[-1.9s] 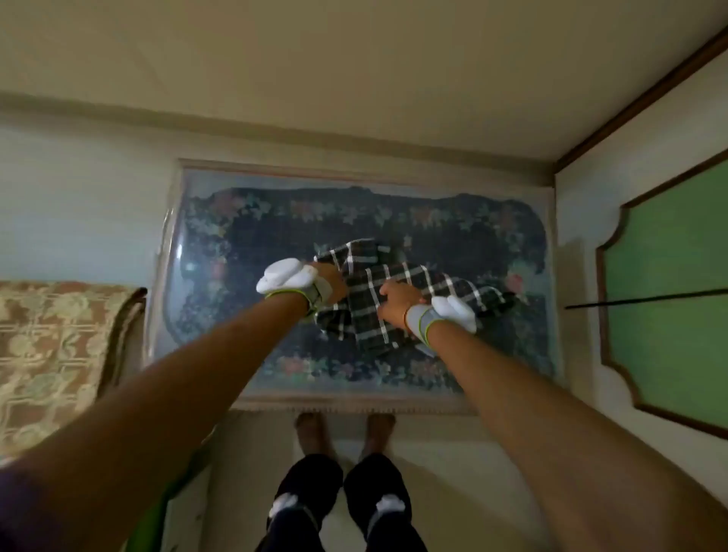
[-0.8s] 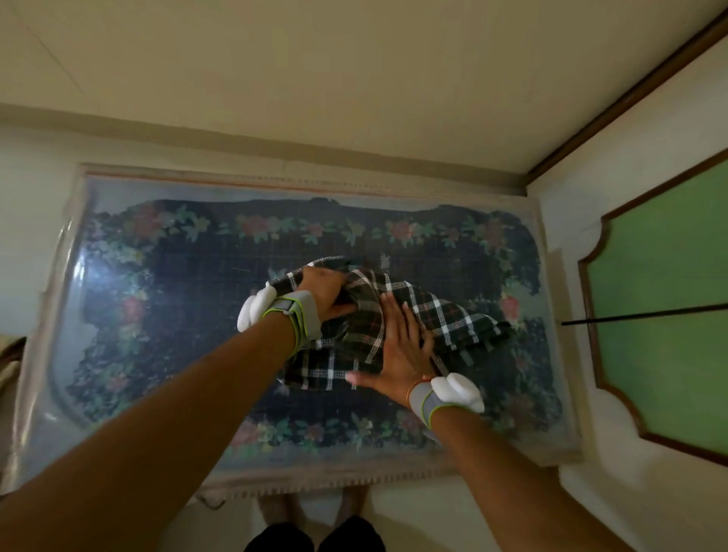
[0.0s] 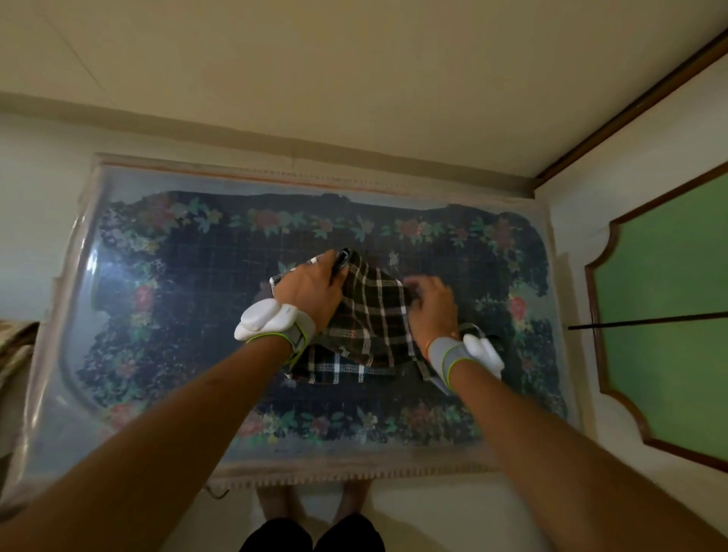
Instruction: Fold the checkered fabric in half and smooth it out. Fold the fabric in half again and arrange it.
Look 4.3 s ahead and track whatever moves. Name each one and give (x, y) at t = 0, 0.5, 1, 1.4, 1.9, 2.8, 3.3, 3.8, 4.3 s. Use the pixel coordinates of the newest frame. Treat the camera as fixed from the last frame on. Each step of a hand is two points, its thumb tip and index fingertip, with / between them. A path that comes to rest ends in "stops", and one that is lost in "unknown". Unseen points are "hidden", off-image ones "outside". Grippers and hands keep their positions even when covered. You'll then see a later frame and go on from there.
dark green checkered cloth: (378, 319) (377, 322) (361, 323) (356, 320) (405, 319) (424, 324) (492, 324) (514, 337) (517, 348)
left hand: (345, 261)/(335, 259) (315, 261)/(320, 252) (272, 271)/(266, 269) (300, 288)/(273, 269) (383, 287)/(397, 226) (414, 296)/(408, 264) (475, 308)/(447, 314) (492, 363)/(468, 349) (479, 347)/(448, 332)
right hand: (421, 303)/(404, 278) (384, 321)/(400, 296) (406, 311)/(443, 305) (366, 317)/(377, 284) (404, 276)/(373, 296) (435, 323)/(467, 312) (495, 299)/(506, 279) (489, 335)/(508, 306) (499, 350)/(509, 317)

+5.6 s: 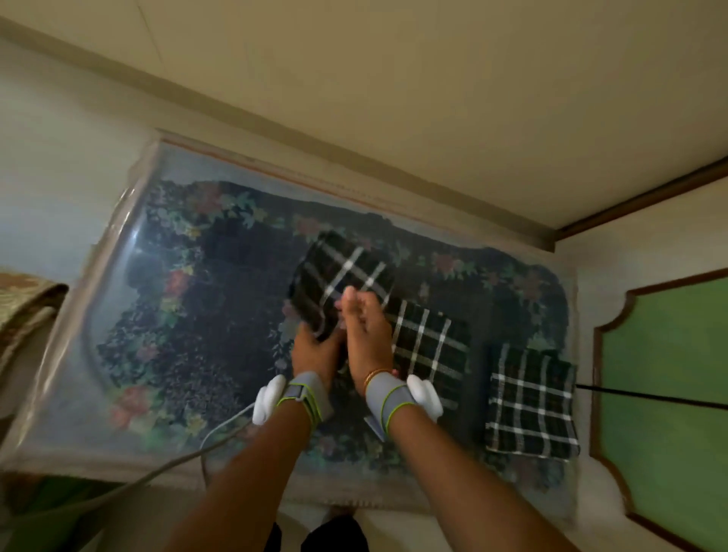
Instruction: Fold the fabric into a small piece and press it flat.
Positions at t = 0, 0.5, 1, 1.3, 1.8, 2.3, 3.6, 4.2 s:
dark green checkered cloth: (373, 319) (361, 331) (350, 328) (389, 324) (400, 341) (397, 345) (412, 350) (406, 348)
left hand: (351, 322)/(332, 317) (268, 322)/(271, 330) (262, 312)/(267, 313) (377, 339)/(379, 291) (434, 375)/(419, 329) (408, 365)/(390, 330) (383, 320)/(363, 312) (392, 330)/(362, 310)
right hand: (346, 290)/(337, 307) (359, 373)/(376, 334) (336, 342)/(348, 310) (413, 289)/(373, 301) (439, 337)/(448, 318) (433, 343)/(455, 339) (396, 365)/(411, 329) (431, 363)/(459, 380)

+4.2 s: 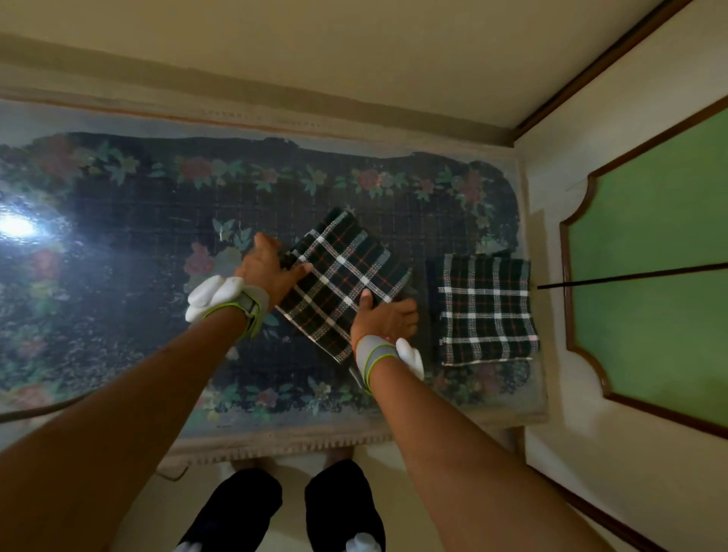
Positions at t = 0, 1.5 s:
dark green checkered cloth: (341, 282) (492, 308)
left hand: (311, 264)/(278, 250) (471, 312)/(455, 279)
right hand: (368, 291)/(405, 303) (518, 299)/(533, 273)

